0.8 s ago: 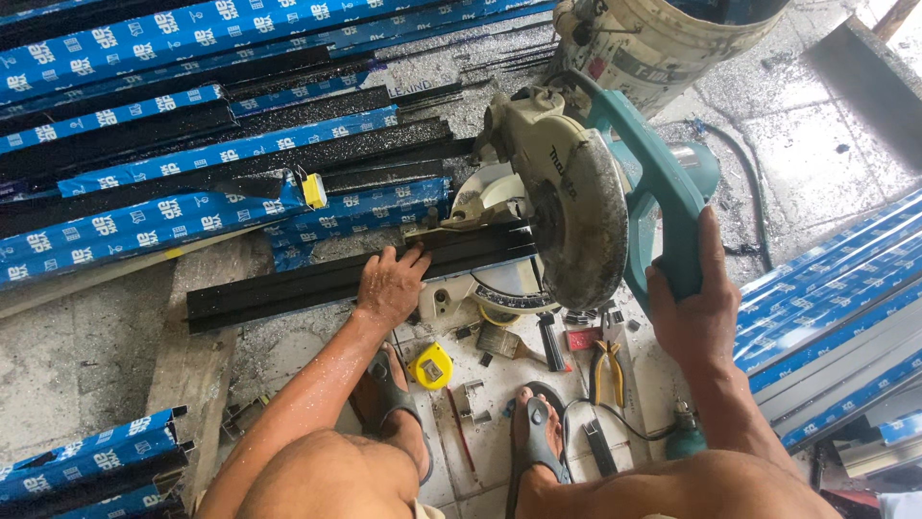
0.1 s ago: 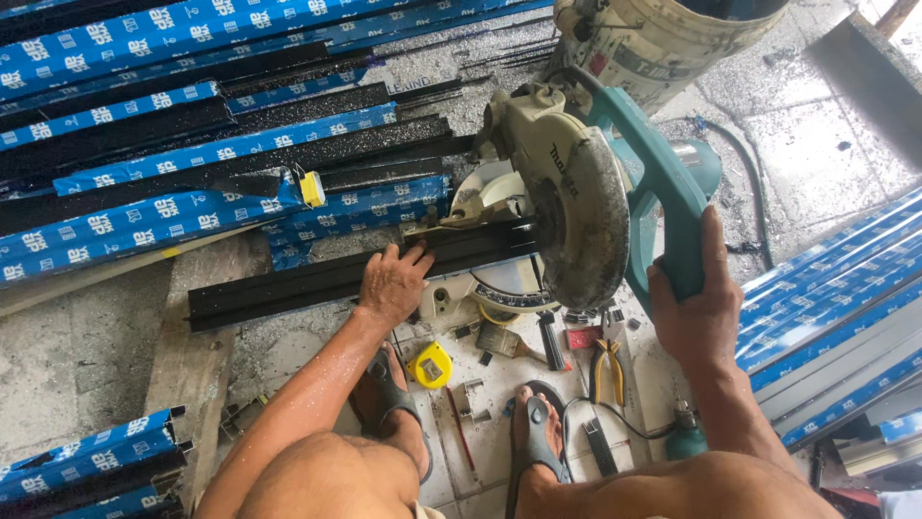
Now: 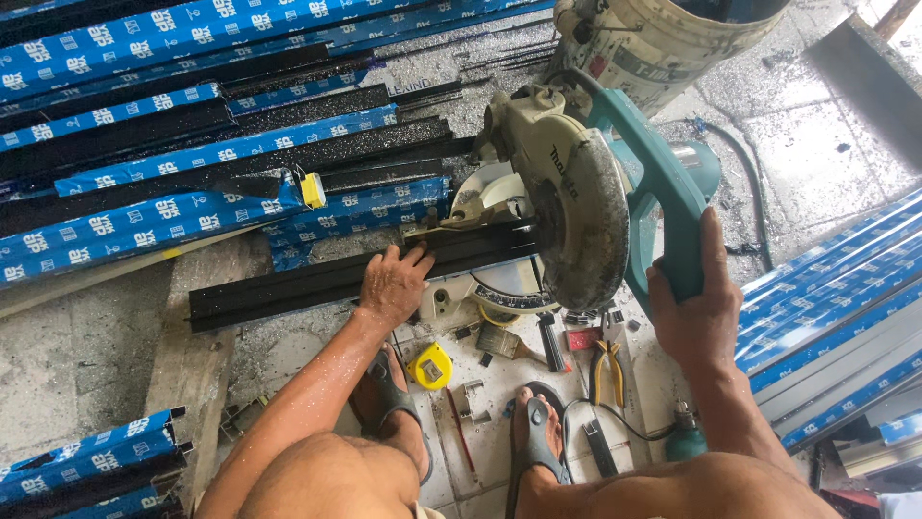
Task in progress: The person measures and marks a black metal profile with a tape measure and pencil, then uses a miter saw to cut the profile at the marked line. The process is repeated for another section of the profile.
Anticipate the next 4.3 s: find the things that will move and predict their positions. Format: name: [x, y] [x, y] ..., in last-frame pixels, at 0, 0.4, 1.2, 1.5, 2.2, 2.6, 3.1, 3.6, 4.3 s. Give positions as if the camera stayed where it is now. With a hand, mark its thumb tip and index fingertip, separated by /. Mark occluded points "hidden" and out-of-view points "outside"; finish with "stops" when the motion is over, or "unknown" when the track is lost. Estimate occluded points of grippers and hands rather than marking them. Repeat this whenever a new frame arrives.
black metal profile: [362, 275] [363, 276] [370, 273] [373, 272] [382, 271] [385, 271] [388, 270] [390, 270] [372, 274]
left hand: [424, 284]/[433, 256] [425, 285]/[435, 258] [431, 283]/[440, 258] [434, 281]/[443, 255] [440, 280]/[448, 257] [444, 279]/[451, 256] [445, 278]/[454, 256] [447, 277]/[454, 257] [430, 283]/[440, 259]

